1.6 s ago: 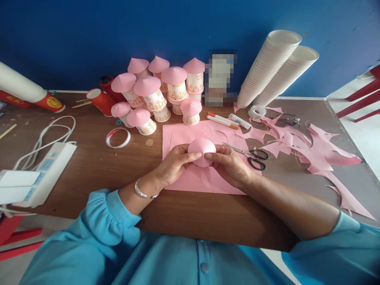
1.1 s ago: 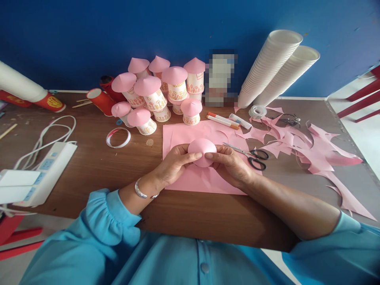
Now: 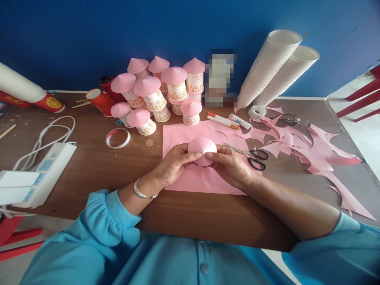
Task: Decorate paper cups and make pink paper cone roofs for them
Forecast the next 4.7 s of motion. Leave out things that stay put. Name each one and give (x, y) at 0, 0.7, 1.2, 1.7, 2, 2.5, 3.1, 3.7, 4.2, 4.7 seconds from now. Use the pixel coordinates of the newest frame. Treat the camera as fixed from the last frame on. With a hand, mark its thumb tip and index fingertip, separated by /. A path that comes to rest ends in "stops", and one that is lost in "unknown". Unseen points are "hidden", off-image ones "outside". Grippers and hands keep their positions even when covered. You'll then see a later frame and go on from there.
right hand: (206, 154)/(203, 156) (204, 155)/(205, 159) (205, 155)/(202, 154) (204, 156)/(202, 157) (205, 154)/(200, 153) (206, 152)/(206, 157) (205, 151)/(209, 158) (206, 153)/(203, 156) (209, 148)/(208, 153) (210, 145)/(210, 151)

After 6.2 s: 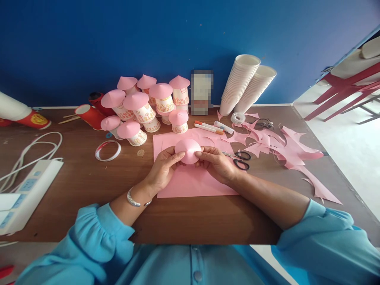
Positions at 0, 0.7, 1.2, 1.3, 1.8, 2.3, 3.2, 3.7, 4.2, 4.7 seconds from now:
left hand: (187, 152)/(191, 152) (184, 151)/(186, 156) (187, 154)/(190, 154) (185, 151)/(188, 154) (186, 153)/(190, 154) (187, 155)/(192, 155) (183, 150)/(180, 158) (186, 154)/(185, 158) (185, 153)/(184, 158) (182, 150)/(181, 159)

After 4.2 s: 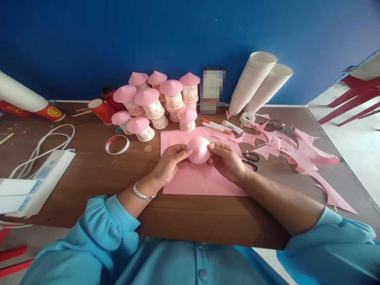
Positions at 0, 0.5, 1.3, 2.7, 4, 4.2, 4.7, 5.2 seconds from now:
pink paper cone: (199, 150) (199, 149) (199, 148) (194, 148) (161, 142) (151, 148) (141, 158) (141, 157)
left hand: (193, 150)/(192, 155) (191, 146)/(189, 156) (184, 139)/(190, 144) (191, 148)/(193, 149) (156, 143)/(153, 137) (145, 150)/(142, 142) (133, 162)/(133, 153) (139, 158)/(141, 156)
right hand: (208, 146)/(211, 154) (209, 145)/(211, 154) (209, 145)/(211, 153) (205, 149)/(207, 156) (199, 156)/(197, 159) stops

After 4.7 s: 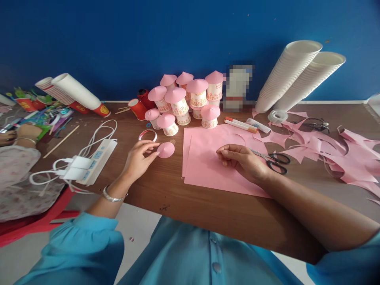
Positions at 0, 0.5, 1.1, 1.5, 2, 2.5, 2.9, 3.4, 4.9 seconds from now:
pink paper cone: (166, 150) (166, 149) (166, 148) (165, 149) (206, 150) (214, 154) stops
left hand: (160, 152)/(160, 144) (164, 149)/(166, 148) (159, 143)/(161, 140) (169, 153)/(170, 144) (209, 156)/(210, 146) (214, 149)/(209, 138) (215, 155)/(215, 144) (218, 156)/(216, 146) (214, 153)/(214, 148)
right hand: (220, 152)/(218, 154) (221, 152)/(218, 154) (220, 152)/(218, 154) (220, 152)/(218, 154) (213, 161)/(209, 153) (217, 159)/(218, 162) (220, 154)/(220, 159) (217, 160)/(216, 160) (217, 159)/(220, 164)

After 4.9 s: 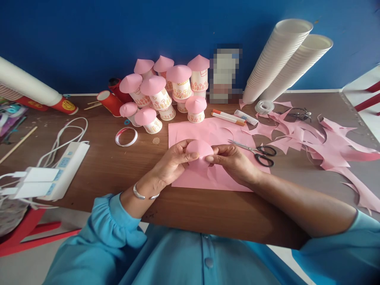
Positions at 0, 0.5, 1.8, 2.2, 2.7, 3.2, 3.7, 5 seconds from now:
pink paper cone: (199, 154) (202, 154) (202, 156) (199, 150) (199, 148) (189, 141) (154, 146) (145, 149)
left hand: (201, 153)/(201, 146) (202, 153)/(201, 146) (203, 153)/(202, 148) (196, 143)/(194, 143) (195, 143)/(193, 145) (183, 135)/(180, 142) (150, 142)/(148, 143) (197, 151)/(202, 145)
right hand: (205, 159)/(209, 163) (205, 159)/(206, 161) (205, 164)/(200, 161) (208, 152)/(208, 157) (210, 146)/(210, 154) (210, 146)/(208, 153) (202, 160)/(204, 165) (236, 133)/(231, 132)

